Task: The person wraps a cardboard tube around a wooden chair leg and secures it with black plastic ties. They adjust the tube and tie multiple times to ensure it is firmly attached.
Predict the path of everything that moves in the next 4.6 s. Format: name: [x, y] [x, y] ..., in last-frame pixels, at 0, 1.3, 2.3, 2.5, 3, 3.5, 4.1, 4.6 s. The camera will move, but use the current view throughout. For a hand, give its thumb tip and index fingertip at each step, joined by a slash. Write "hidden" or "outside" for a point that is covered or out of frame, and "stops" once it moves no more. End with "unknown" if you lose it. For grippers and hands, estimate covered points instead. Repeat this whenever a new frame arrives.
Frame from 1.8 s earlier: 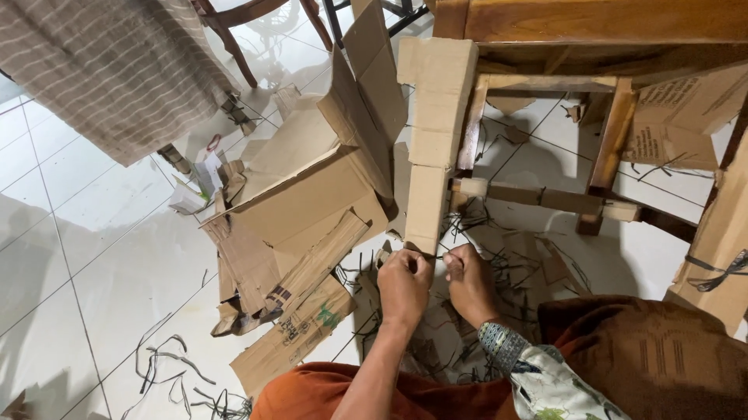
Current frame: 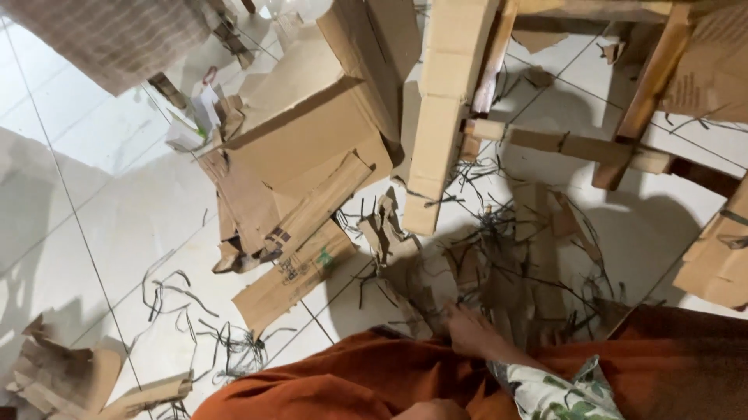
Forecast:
folded cardboard tube: [444, 103] [444, 103] [453, 57] [450, 71] [458, 65] [464, 49] [466, 47] [463, 33]
black plastic tie: hidden [421, 129] hidden hidden hidden [433, 6] [460, 12] outside
left hand: outside/[461, 415] [394, 108]/[408, 128] [425, 44]/[437, 61] [437, 37]/[439, 59] [426, 25]/[430, 32] [431, 7]/outside [452, 12]/[450, 1] outside
right hand: [460, 334]/[446, 331] [608, 40]/[589, 43] [446, 67]/[446, 74] [451, 72]/[447, 76] [492, 45]/[479, 57] [480, 12]/[487, 37] [477, 10]/[491, 23] [489, 12]/outside

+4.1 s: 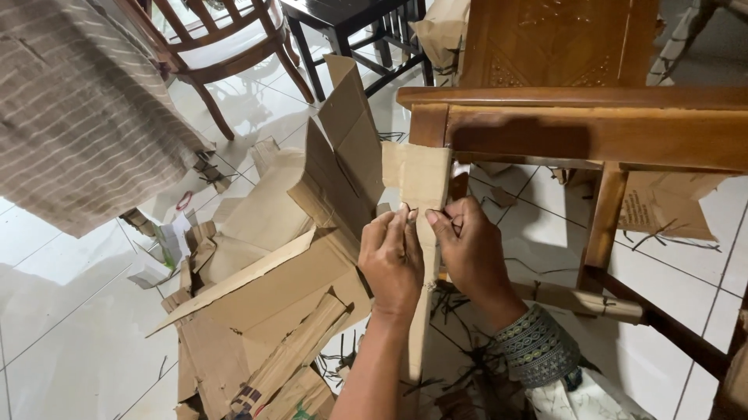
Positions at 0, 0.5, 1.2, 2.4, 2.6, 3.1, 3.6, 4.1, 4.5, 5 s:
folded cardboard tube: [427, 257] [422, 256] [413, 265] stops
black plastic tie: [417, 210] [421, 204] [405, 228] [429, 216] [429, 221] [415, 207] [417, 225] [425, 214] [419, 217] [415, 229]
left hand: [409, 215]/[406, 206] [423, 207]/[409, 202] [411, 217]/[427, 204] [415, 210]/[417, 226] [419, 211]/[416, 229] [407, 211]/[398, 208] [413, 239]/[417, 225] [424, 230]/[428, 221] [412, 211]/[417, 222] [403, 221]/[399, 224]
right hand: [432, 209]/[447, 212] [445, 222]/[443, 205] [428, 215]/[419, 203] [473, 213]/[470, 206] [428, 232]/[426, 206] [426, 219]/[430, 211] [427, 222]/[423, 233] [435, 216]/[425, 227] [420, 223]/[426, 218] [428, 223]/[420, 230]

